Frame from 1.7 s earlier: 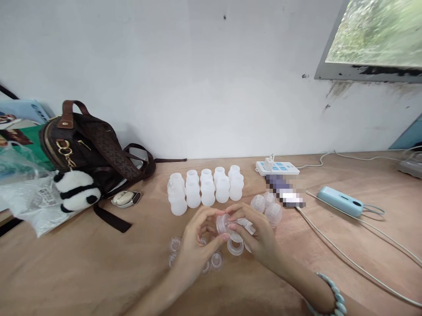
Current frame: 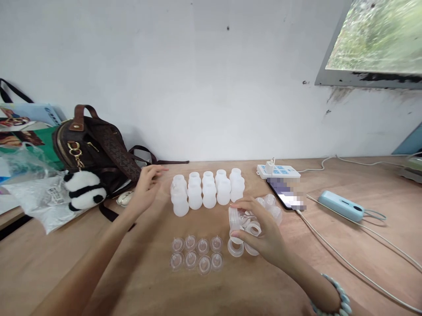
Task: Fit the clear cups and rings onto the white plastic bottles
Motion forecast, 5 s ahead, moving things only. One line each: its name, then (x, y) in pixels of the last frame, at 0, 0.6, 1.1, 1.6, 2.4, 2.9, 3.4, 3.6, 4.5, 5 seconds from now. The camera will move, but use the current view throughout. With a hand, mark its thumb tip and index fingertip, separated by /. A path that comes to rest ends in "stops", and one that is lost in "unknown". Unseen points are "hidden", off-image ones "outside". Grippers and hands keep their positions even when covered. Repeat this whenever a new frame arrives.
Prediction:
white plastic bottle: (179, 181) (141, 180) (212, 226) (209, 236) (211, 232) (211, 234) (209, 234) (208, 234) (210, 238) (211, 236)
translucent screw ring: (234, 219) (233, 215) (236, 217) (230, 228) (229, 226) (226, 219) (234, 223) (231, 229) (230, 231) (231, 227)
clear silicone nipple: (243, 219) (242, 215) (245, 218) (239, 227) (238, 224) (234, 218) (241, 221) (239, 226) (238, 228) (239, 222)
left hand: (164, 181)/(167, 174) (147, 175)/(128, 167) (219, 231)/(218, 214) (217, 238)/(219, 220) (218, 242)/(218, 218) (220, 245)/(220, 216) (219, 248)/(220, 218) (218, 244)/(221, 220) (222, 250)/(223, 225) (220, 245)/(225, 218)
right hand: (230, 230)/(231, 209) (232, 223)/(239, 208) (232, 225)/(243, 218) (231, 238)/(225, 220) (239, 219)/(243, 244) (235, 226)/(227, 213) (235, 227)/(228, 214) (234, 235)/(227, 218) (228, 237)/(233, 231) (244, 220)/(232, 223)

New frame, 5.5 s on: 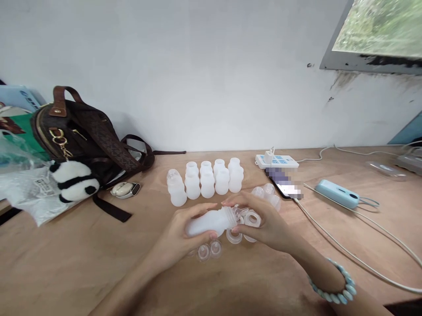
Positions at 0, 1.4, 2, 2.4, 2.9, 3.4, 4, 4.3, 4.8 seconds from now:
white plastic bottle: (207, 224) (205, 220) (213, 227) (209, 223) (213, 235) (204, 218) (196, 217) (198, 222) (191, 211)
translucent screw ring: (228, 217) (223, 211) (231, 219) (227, 215) (234, 228) (222, 209) (217, 207) (219, 213) (215, 202)
clear silicone nipple: (237, 214) (231, 207) (240, 216) (236, 212) (244, 224) (230, 205) (227, 202) (228, 209) (226, 198)
clear dome cap: hidden hidden hidden hidden hidden (260, 196) (251, 197) (231, 210) (229, 198)
left hand: (217, 231)/(218, 205) (215, 227)/(214, 204) (219, 236)/(219, 210) (218, 235)/(218, 206) (225, 251)/(224, 217) (214, 228)/(212, 202) (213, 227)/(209, 199) (218, 237)/(209, 204) (202, 222)/(199, 199)
right hand: (231, 230)/(226, 209) (234, 222)/(232, 205) (233, 232)/(227, 208) (230, 235)/(222, 204) (233, 235)/(231, 222) (243, 199)/(243, 183) (255, 206)/(248, 185) (230, 225)/(224, 204) (226, 214)/(221, 185)

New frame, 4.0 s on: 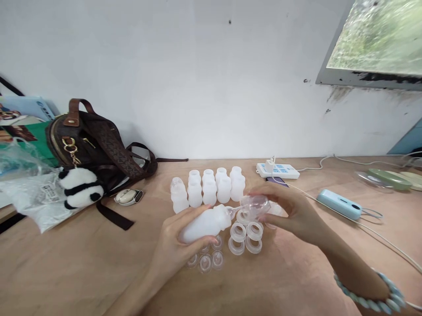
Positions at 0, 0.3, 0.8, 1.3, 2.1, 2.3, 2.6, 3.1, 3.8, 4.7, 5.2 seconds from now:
white plastic bottle: (202, 226) (203, 230) (198, 219) (174, 210) (180, 194) stops
translucent screw ring: (222, 216) (224, 222) (221, 211) (165, 198) (177, 184) stops
clear silicone nipple: (231, 212) (233, 218) (232, 207) (161, 191) (176, 179) stops
clear dome cap: (255, 206) (236, 219) (235, 207) (161, 190) (176, 179) stops
translucent screw ring: (243, 217) (243, 217) (243, 217) (243, 217) (243, 217) (243, 217) (244, 218) (244, 218) (234, 219) (227, 226) (232, 232)
clear silicone nipple: hidden hidden hidden (178, 242) (178, 242) (178, 242) (178, 242) (174, 236) (219, 220) (228, 225) (239, 227)
left hand: (217, 236)/(212, 208) (222, 246)/(213, 213) (207, 230)/(204, 207) (175, 211)/(170, 195) (185, 197)/(171, 192) (180, 202)/(166, 197) (175, 238)/(185, 229) (176, 227)/(178, 233) (225, 226)/(225, 210) (232, 234)/(231, 207) (240, 247)/(237, 229)
right hand: (258, 215)/(251, 194) (234, 234)/(228, 213) (230, 223)/(225, 194) (252, 197)/(251, 196) (254, 199)/(254, 200) (254, 199)/(253, 201) (243, 222)/(237, 217) (245, 217)/(242, 220) (240, 228)/(236, 210) (235, 224)/(232, 230) (245, 219)/(247, 228)

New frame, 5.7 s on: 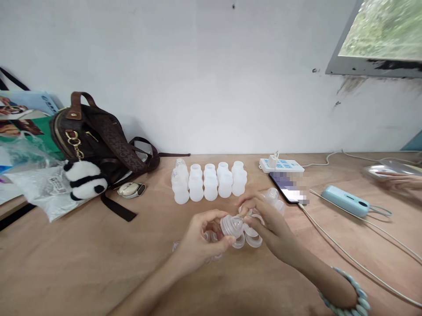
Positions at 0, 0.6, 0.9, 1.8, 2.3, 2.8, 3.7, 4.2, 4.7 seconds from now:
white plastic bottle: (196, 188) (196, 188) (198, 187) (208, 211) (207, 232) (210, 223) (214, 230) (213, 231) (219, 232)
translucent screw ring: (229, 226) (235, 226) (237, 225) (240, 211) (231, 226) (227, 217) (229, 226) (233, 227) (239, 230)
clear silicone nipple: (238, 220) (244, 224) (245, 223) (248, 209) (242, 212) (237, 214) (237, 225) (242, 226) (247, 228)
left hand: (236, 240)/(235, 224) (210, 203)/(209, 200) (197, 185)/(198, 180) (211, 217)/(205, 196) (225, 237)/(221, 220) (225, 234)/(217, 214) (228, 243)/(219, 220) (230, 249)/(223, 218) (218, 241)/(230, 232)
right hand: (244, 218)/(241, 217) (237, 240)/(234, 218) (237, 238)/(235, 218) (240, 218)/(239, 197) (240, 230)/(226, 224) (240, 210)/(239, 243) (234, 232)/(232, 203) (233, 237)/(230, 219) (236, 224)/(243, 230)

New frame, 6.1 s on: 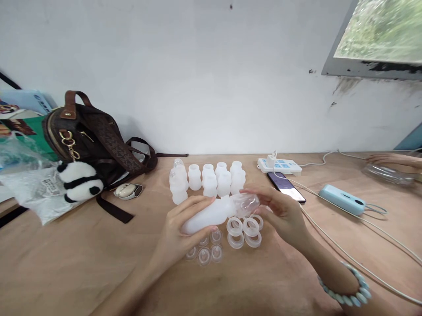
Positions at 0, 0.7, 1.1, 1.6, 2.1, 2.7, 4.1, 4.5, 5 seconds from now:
white plastic bottle: (205, 216) (206, 222) (198, 207) (192, 190) stops
translucent screw ring: (228, 206) (230, 212) (216, 192) (192, 177) stops
clear silicone nipple: (239, 204) (241, 209) (223, 187) (191, 171) stops
clear dome cap: (247, 205) (243, 208) (223, 187) (191, 171) stops
translucent screw ring: (243, 211) (243, 211) (243, 211) (243, 211) (243, 211) (235, 218) (228, 221) (223, 219) (225, 228)
clear silicone nipple: hidden hidden (174, 254) (174, 254) (174, 254) (175, 244) (221, 220) (223, 218) (229, 227)
left hand: (215, 224)/(217, 200) (220, 231)/(220, 203) (209, 213)/(204, 194) (159, 184)/(164, 179) (181, 190)/(185, 191) (172, 246)/(175, 240) (230, 226)/(222, 208) (227, 222)/(221, 209) (233, 236)/(226, 222)
right hand: (253, 206)/(247, 193) (245, 215)/(241, 199) (220, 198)/(216, 178) (192, 182)/(192, 169) (222, 189)/(220, 185) (234, 227)/(237, 219) (224, 231)/(222, 214) (228, 228)/(228, 216) (234, 222)/(234, 228)

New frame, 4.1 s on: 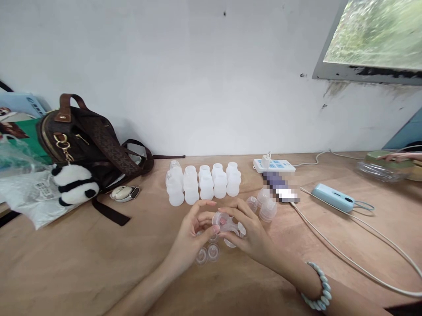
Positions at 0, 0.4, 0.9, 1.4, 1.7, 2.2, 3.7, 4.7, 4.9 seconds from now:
white plastic bottle: (190, 171) (190, 171) (190, 171) (190, 171) (190, 171) (190, 171) (208, 206) (206, 217) (205, 217)
translucent screw ring: (223, 220) (218, 218) (220, 226) (222, 234) (221, 232) (231, 214) (241, 198) (230, 213) (231, 215)
clear silicone nipple: (216, 219) (218, 218) (224, 226) (231, 230) (230, 226) (240, 213) (250, 200) (240, 212) (239, 214)
left hand: (225, 224)/(217, 208) (222, 221)/(216, 209) (228, 235)/(221, 221) (230, 245)/(217, 232) (227, 243)/(218, 228) (207, 191)/(210, 180) (214, 221)/(216, 201) (213, 227)/(202, 214) (214, 225)/(206, 209)
right hand: (219, 230)/(217, 214) (223, 227)/(223, 216) (229, 221)/(229, 227) (236, 223)/(241, 232) (236, 221)/(239, 227) (231, 226)/(229, 208) (242, 203)/(241, 190) (233, 222)/(229, 203) (232, 209)/(235, 220)

